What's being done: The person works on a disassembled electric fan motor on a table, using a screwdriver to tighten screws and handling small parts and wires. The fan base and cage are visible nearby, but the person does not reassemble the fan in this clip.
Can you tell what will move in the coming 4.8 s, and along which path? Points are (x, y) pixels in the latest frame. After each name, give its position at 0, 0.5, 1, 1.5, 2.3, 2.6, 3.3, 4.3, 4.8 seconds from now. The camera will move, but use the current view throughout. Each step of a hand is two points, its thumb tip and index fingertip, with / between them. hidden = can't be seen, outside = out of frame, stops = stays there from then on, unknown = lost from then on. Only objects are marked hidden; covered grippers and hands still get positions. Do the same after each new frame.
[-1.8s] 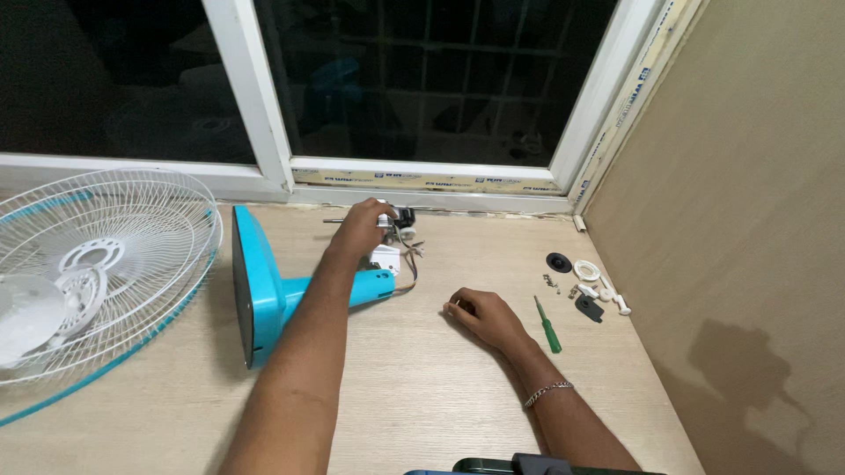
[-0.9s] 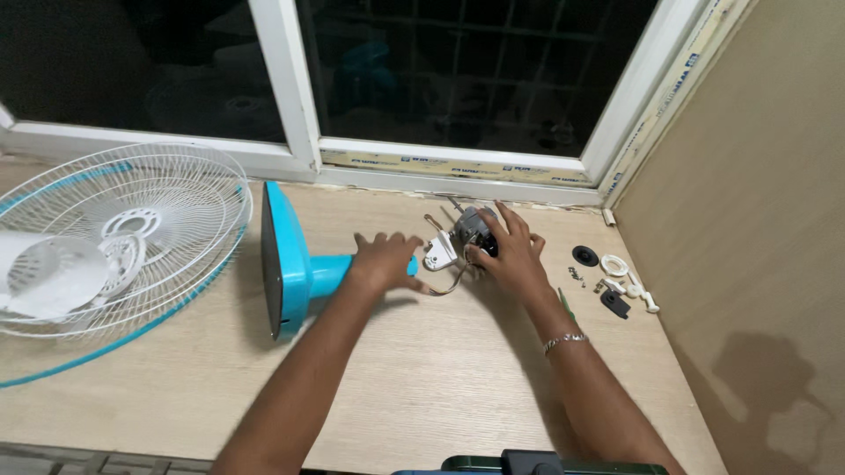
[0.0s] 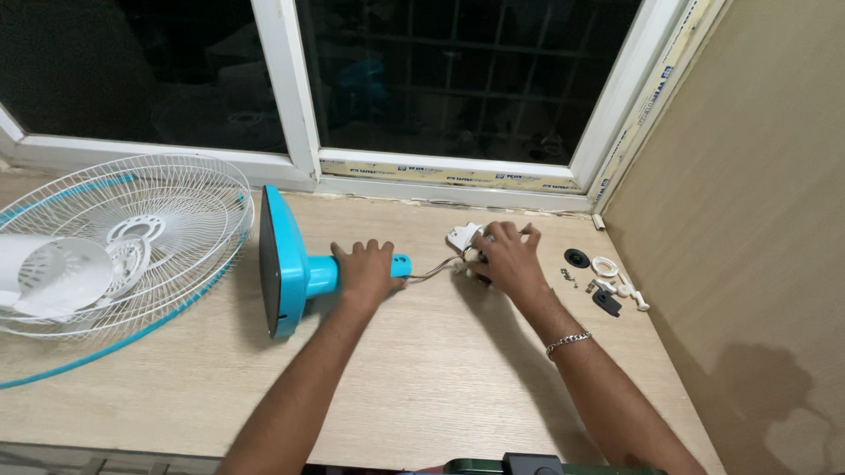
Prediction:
blue fan base with neck: (304, 270) (323, 260) (321, 254) (323, 246) (314, 230) stops
metal fan motor with white bracket: (486, 249) (503, 250) (490, 248) (501, 255) (483, 266) (481, 268) (467, 274) (466, 270) (454, 257)
left hand: (403, 287)/(385, 254) (413, 294)/(410, 264) (422, 294)/(424, 264) (423, 279)/(428, 272) (456, 303)/(461, 257) (457, 299)/(459, 260) (446, 299)/(442, 259) (440, 293)/(441, 258) (435, 282)/(428, 244)
right hand: (470, 270)/(475, 245) (452, 271)/(447, 265) (454, 254)/(462, 241) (500, 251)/(514, 235) (480, 271)/(489, 247) (475, 269)/(488, 248) (522, 257)/(506, 268) (524, 259)/(510, 254) (467, 285)/(475, 275)

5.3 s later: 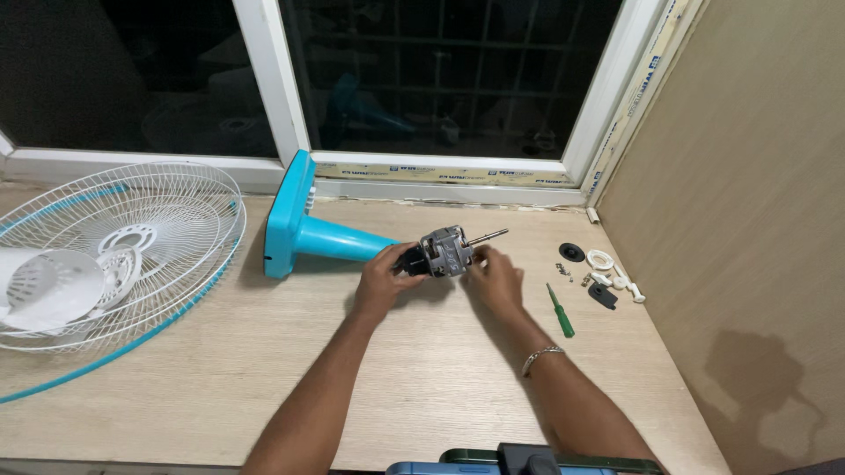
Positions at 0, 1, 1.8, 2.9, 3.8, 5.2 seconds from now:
small white plastic gear: (621, 282) (621, 282) (633, 284) (547, 286) (536, 280) (452, 265)
white plastic shaft pin: (618, 270) (618, 270) (618, 270) (618, 270) (625, 257) (475, 260)
left hand: (426, 279)/(419, 243) (431, 284)/(426, 250) (549, 297)/(547, 270) (554, 298)/(557, 280) (541, 286)/(541, 271) (451, 275)/(454, 255)
right hand: (465, 276)/(468, 266) (551, 256)/(557, 257) (645, 286)/(635, 266) (579, 287)/(573, 286) (621, 261)/(626, 250) (489, 260)/(478, 254)

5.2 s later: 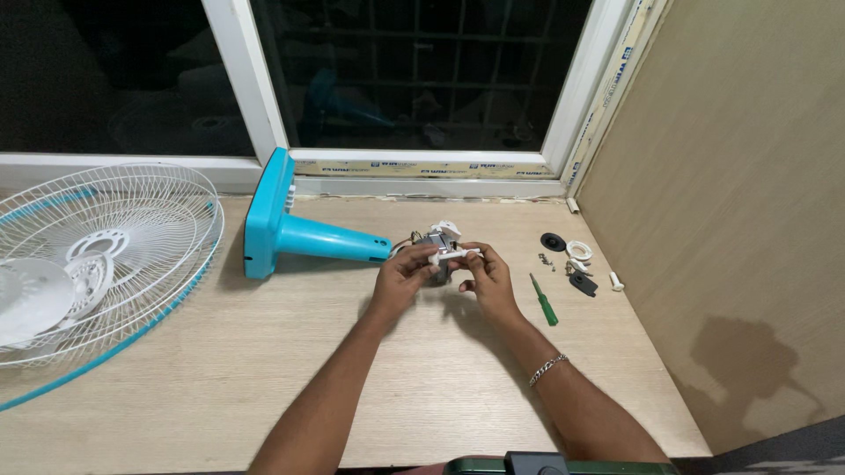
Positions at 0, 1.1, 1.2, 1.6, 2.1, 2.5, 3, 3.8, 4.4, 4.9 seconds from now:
small white plastic gear: (436, 257) (443, 270) (443, 270) (429, 263) (433, 263) (434, 263) (440, 265) (458, 261) (468, 253) (465, 258)
white plastic shaft pin: (458, 253) (452, 274) (451, 274) (474, 258) (458, 263) (453, 269) (449, 270) (463, 265) (474, 257) (470, 263)
left hand: (435, 268)/(437, 248) (442, 280)/(446, 261) (443, 280)/(448, 260) (436, 273)/(434, 252) (439, 274)/(436, 252) (437, 273)/(434, 253) (439, 276)/(437, 256) (439, 276)/(426, 243) outside/(414, 458) (403, 399)/(406, 375)
right hand: (472, 252)/(461, 247) (449, 282)/(446, 268) (451, 281)/(447, 268) (485, 257)/(479, 250) (470, 264)/(466, 259) (457, 274)/(454, 260) (452, 278)/(450, 266) (456, 268)/(459, 250) (467, 262)/(473, 241) (462, 266)/(462, 245)

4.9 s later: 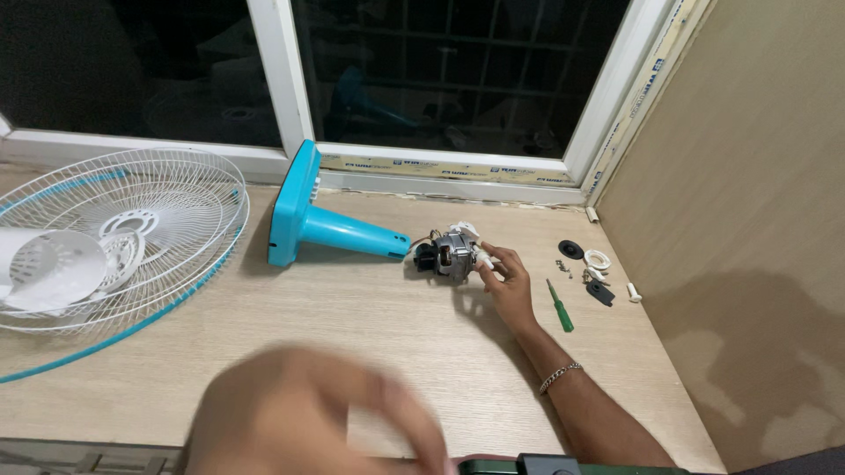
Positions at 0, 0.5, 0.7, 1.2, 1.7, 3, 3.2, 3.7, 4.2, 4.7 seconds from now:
small white plastic gear: (483, 257) (507, 248) (504, 247) (491, 248) (452, 279) (453, 276) (456, 280) (468, 267) (457, 273) (457, 265)
white plastic shaft pin: (488, 263) (503, 242) (503, 243) (490, 245) (447, 279) (458, 277) (462, 282) (464, 267) (453, 271) (451, 264)
left hand: (434, 384)/(439, 361) (430, 244)/(413, 217) (431, 272)/(423, 242) (452, 286)/(435, 255) (450, 285)/(463, 257) (451, 287)/(451, 269) (456, 293)/(455, 272) (440, 297)/(443, 256) (442, 294)/(441, 251) (442, 287)/(436, 249)
right hand: (480, 265)/(481, 245) (507, 249)/(507, 234) (497, 253)/(509, 232) (493, 257)/(492, 238) (460, 286)/(452, 272) (469, 279)/(456, 268) (463, 287)/(457, 276) (475, 272)/(471, 266) (467, 287)/(466, 276) (467, 278)/(468, 265)

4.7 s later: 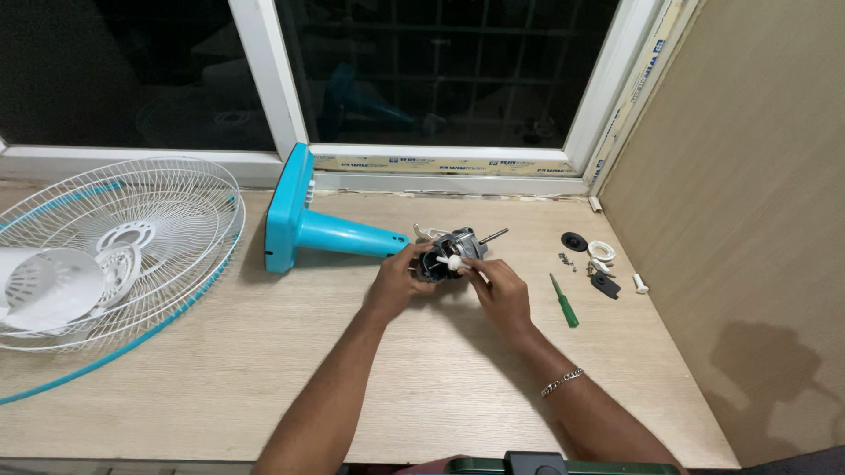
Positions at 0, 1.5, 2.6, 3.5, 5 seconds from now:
white plastic shaft pin: (449, 261) (451, 273) (478, 267) hidden hidden
left hand: (440, 286)/(432, 247) (447, 296)/(444, 253) (462, 292)/(456, 256) (470, 292)/(453, 237) (465, 290)/(447, 237)
right hand: (465, 275)/(466, 261) (457, 284)/(455, 267) (486, 269)/(474, 255) (479, 263)/(479, 263) (478, 266)/(478, 259)

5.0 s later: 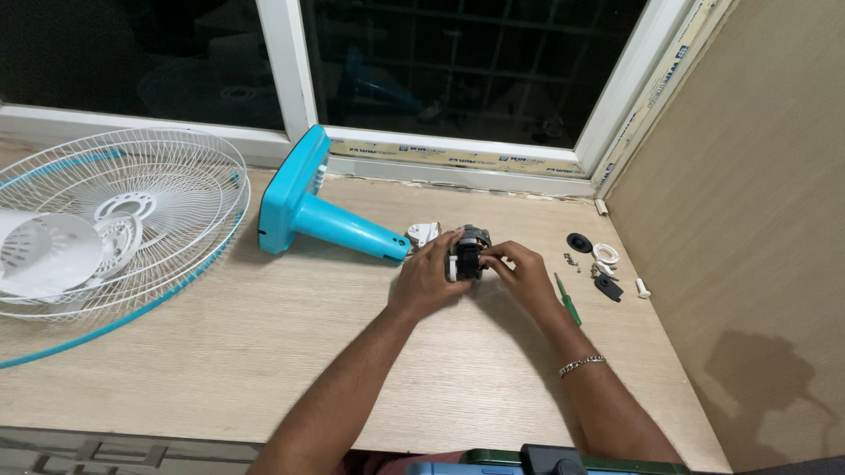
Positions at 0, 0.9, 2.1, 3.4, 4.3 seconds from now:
black plastic gearbox cover: (607, 286) (607, 286) (607, 286) (612, 287) (582, 262)
left hand: (470, 284)/(455, 230) (469, 283)/(455, 229) (433, 273)/(442, 236) (456, 277)/(462, 228) (564, 278)/(566, 250)
right hand: (484, 262)/(484, 254) (484, 258)/(486, 250) (483, 257)/(477, 261) (621, 275)/(632, 272) (582, 270)/(577, 261)

